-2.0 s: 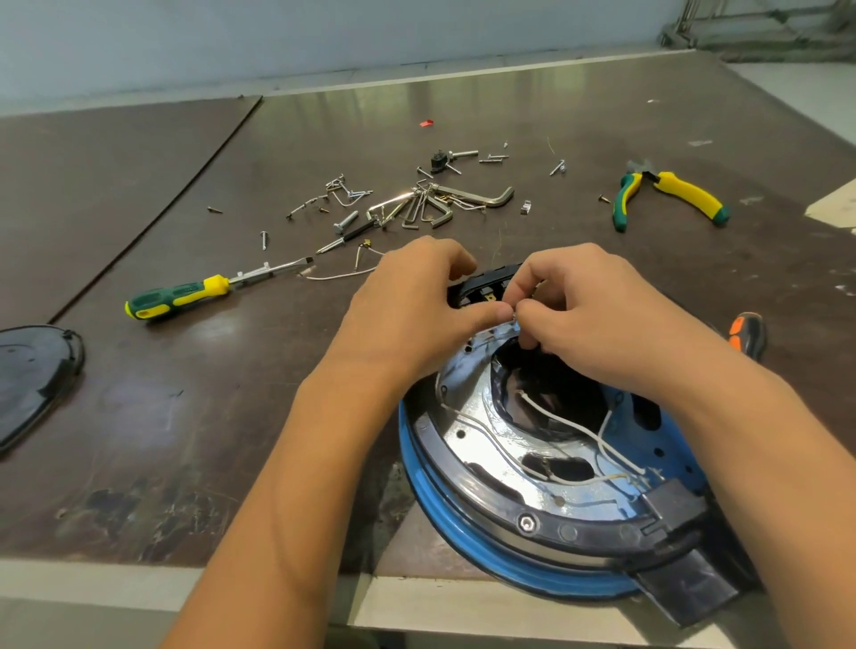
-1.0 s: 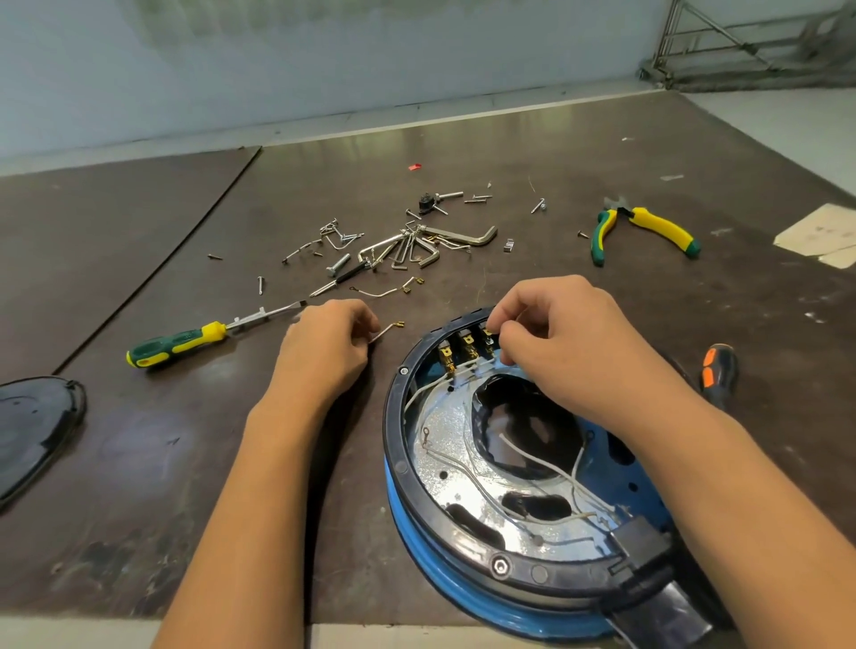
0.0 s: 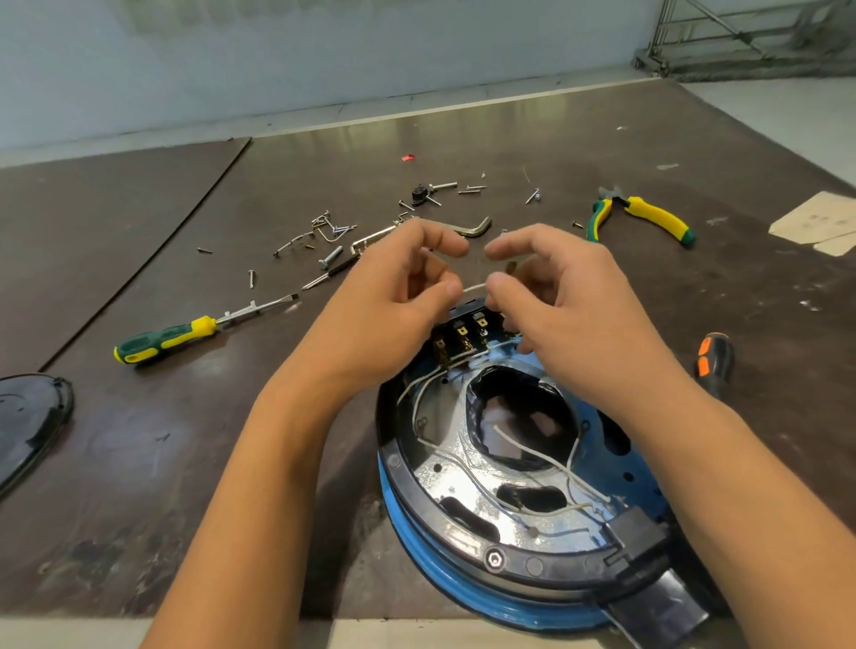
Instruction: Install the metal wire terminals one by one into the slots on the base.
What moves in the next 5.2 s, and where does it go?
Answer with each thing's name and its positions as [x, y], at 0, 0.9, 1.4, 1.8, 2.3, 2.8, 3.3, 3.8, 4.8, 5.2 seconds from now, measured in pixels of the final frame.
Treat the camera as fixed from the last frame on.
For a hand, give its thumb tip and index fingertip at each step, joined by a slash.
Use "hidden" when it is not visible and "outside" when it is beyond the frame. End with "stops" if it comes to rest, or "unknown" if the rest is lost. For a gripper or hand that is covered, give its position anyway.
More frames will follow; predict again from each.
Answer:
long white wire with brass terminal: [472, 288] [483, 386] [440, 407] [419, 421] [447, 412] [454, 406] hidden hidden hidden hidden
left hand: [452, 287]/[462, 258] [502, 332]/[491, 288] [506, 345]/[494, 280] [501, 350]/[494, 297] [505, 348]/[496, 291] [500, 347]/[488, 288] [505, 342]/[478, 295] [499, 339]/[480, 297] [502, 348]/[488, 285] [498, 344]/[484, 280]
right hand: [491, 274]/[481, 258] [507, 295]/[510, 247] [502, 316]/[496, 275] [505, 331]/[490, 297] [498, 342]/[488, 289] [502, 331]/[501, 265] [498, 327]/[493, 266] [504, 322]/[492, 263] [510, 322]/[484, 277] [507, 317]/[488, 274]

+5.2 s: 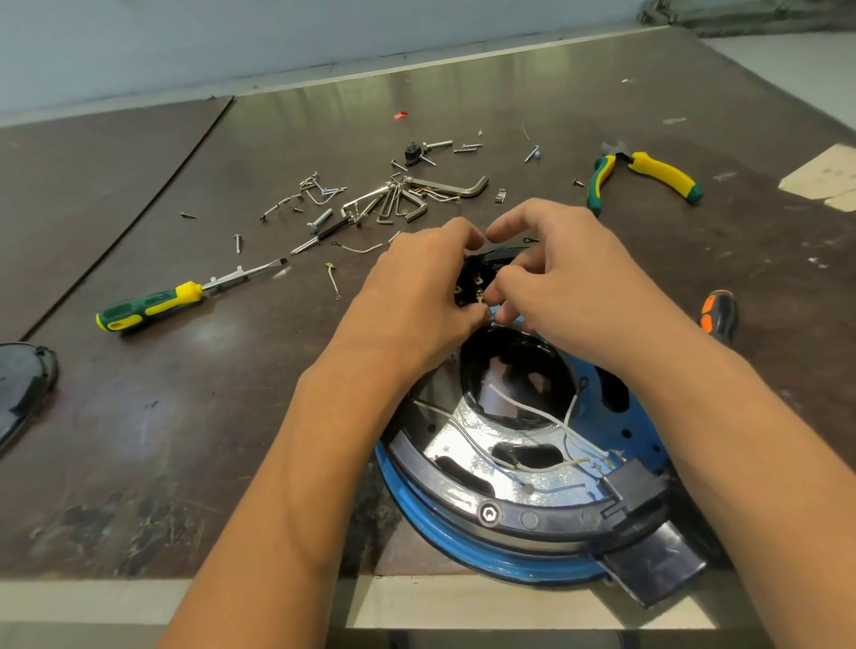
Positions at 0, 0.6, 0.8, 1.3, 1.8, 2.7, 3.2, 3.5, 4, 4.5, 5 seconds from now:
long white wire with brass terminal: hidden hidden hidden hidden [414, 370] [406, 379] [459, 320] [451, 312] [422, 358] [420, 360] [456, 319]
left hand: [494, 303]/[480, 236] [493, 300]/[484, 227] [499, 302]/[485, 224] [512, 312]/[483, 232] [480, 316]/[475, 252] [473, 309]/[463, 314] [459, 348]/[432, 344] [450, 332]/[427, 341] [455, 320]/[430, 333] [462, 319]/[433, 332] [454, 332]/[426, 336]
right hand: [504, 274]/[484, 229] [510, 264]/[492, 229] [507, 264]/[492, 229] [514, 267]/[491, 233] [513, 273]/[485, 237] [507, 269]/[482, 244] [505, 270]/[481, 244] [504, 269]/[482, 246] [504, 283]/[479, 248] [497, 281]/[477, 246] [472, 305]/[470, 312]

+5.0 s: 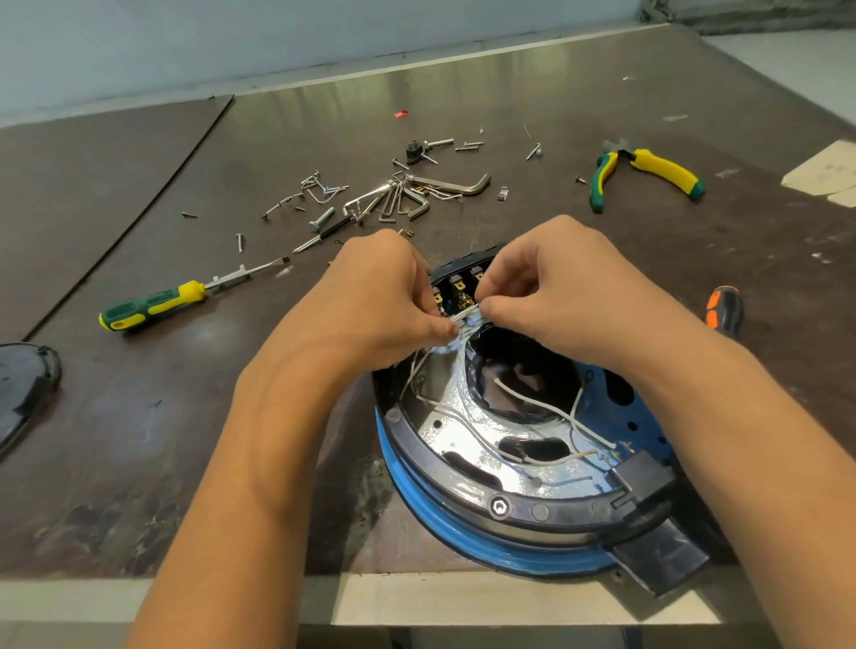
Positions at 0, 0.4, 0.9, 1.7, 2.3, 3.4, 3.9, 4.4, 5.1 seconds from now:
round blue and black appliance base: [539, 409] [539, 409] [544, 403] [553, 424] stops
long white wire with brass terminal: [461, 316] [461, 314] [463, 314] [485, 319] [483, 321] [460, 374] [471, 369] [468, 369] [464, 371]
left hand: [459, 329]/[432, 334] [457, 324]/[430, 332] [452, 323]/[438, 333] [476, 332]/[457, 341] [477, 330]/[461, 339] [465, 334]/[449, 346] [475, 331]/[451, 342] [471, 328]/[457, 339] [467, 330]/[455, 339]
right hand: [477, 302]/[475, 309] [500, 277]/[484, 276] [498, 302]/[456, 243] [503, 293]/[475, 254] [504, 297]/[480, 263] [481, 307]/[477, 257] [476, 322]/[476, 260] [475, 319]/[477, 261] [475, 330]/[478, 263]

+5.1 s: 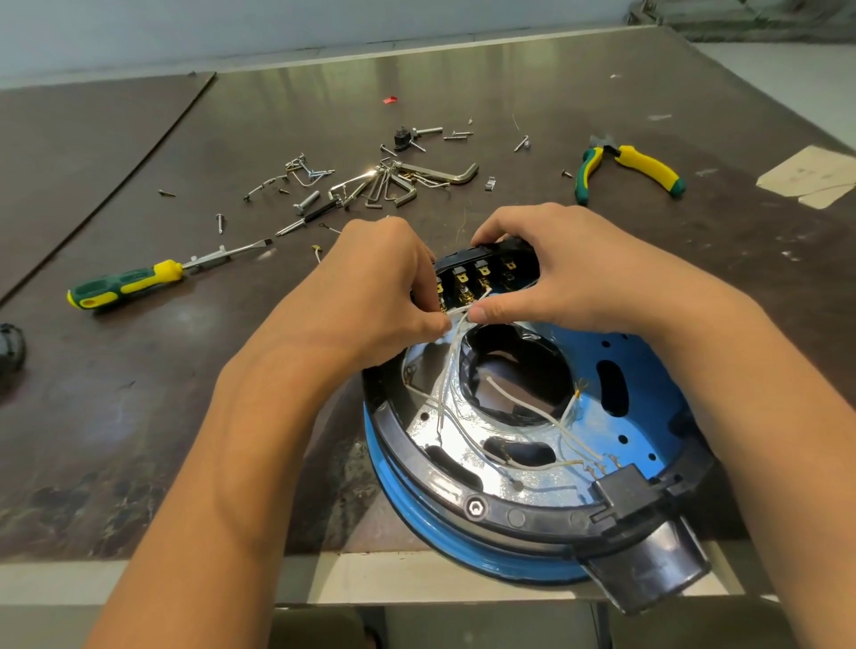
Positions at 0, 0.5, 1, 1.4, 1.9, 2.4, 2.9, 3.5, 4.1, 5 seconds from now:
left hand: [452, 314]/[440, 323] [452, 317]/[445, 321] [450, 312]/[439, 319] [452, 307]/[434, 317] [454, 311]/[442, 316] [457, 319]/[467, 299] [451, 313]/[470, 307] stops
right hand: [460, 314]/[465, 248] [459, 316]/[466, 249] [460, 311]/[467, 249] [465, 300]/[468, 246] [465, 296]/[467, 246] [467, 285]/[468, 245] [463, 300]/[467, 249] [460, 310]/[469, 248] [461, 307]/[469, 248] [463, 298]/[472, 248]

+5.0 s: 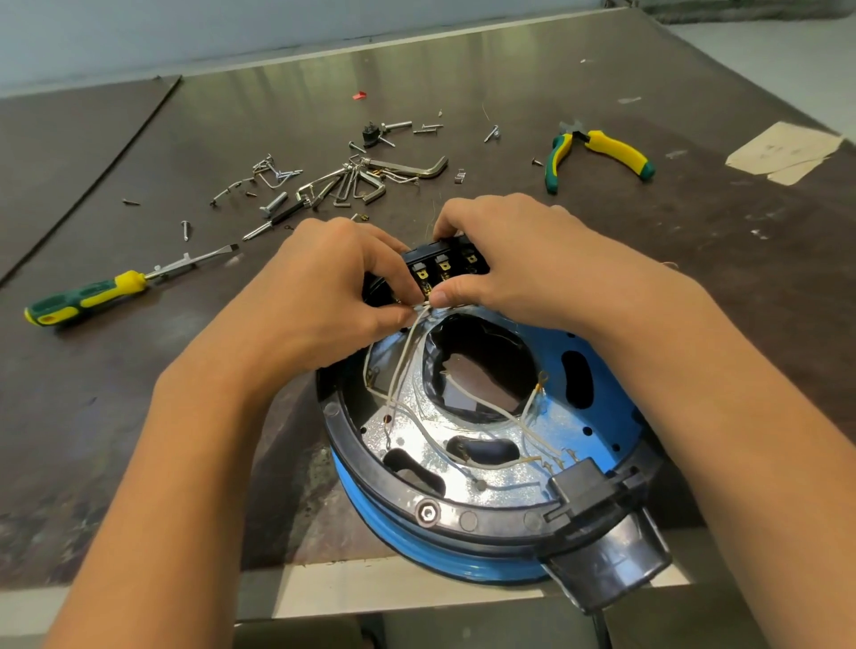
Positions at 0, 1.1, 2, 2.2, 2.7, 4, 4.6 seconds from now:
short white wire with brass terminal: [273, 253] [273, 253] [320, 218] [330, 210] [430, 218] [427, 211] [441, 262]
left hand: [422, 315]/[430, 306] [430, 295]/[421, 239] [287, 277]/[298, 267] [322, 230]/[331, 216] [412, 232]/[424, 221] [433, 220]/[437, 230] [468, 241]/[467, 256]
right hand: [424, 294]/[433, 243] [424, 295]/[429, 240] [422, 304]/[426, 235] [428, 308]/[427, 221] [458, 190]/[445, 183] [445, 217]/[433, 191] [467, 239]/[451, 238]

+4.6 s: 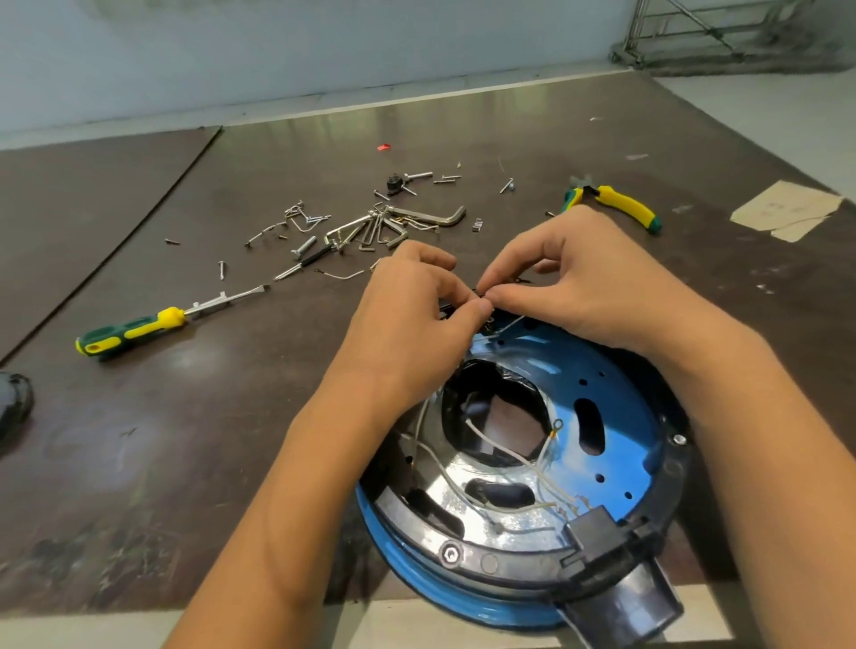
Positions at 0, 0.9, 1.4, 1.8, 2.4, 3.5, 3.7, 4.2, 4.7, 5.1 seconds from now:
short white wire with brass terminal: [465, 317] [478, 369] [480, 370] [472, 369] [473, 372] [491, 331] stops
left hand: [489, 297]/[488, 310] [498, 323]/[490, 334] [500, 323]/[492, 333] [492, 331]/[500, 333] [495, 331]/[497, 335] [494, 323]/[489, 333] stops
right hand: [488, 295]/[474, 294] [480, 333]/[487, 291] stops

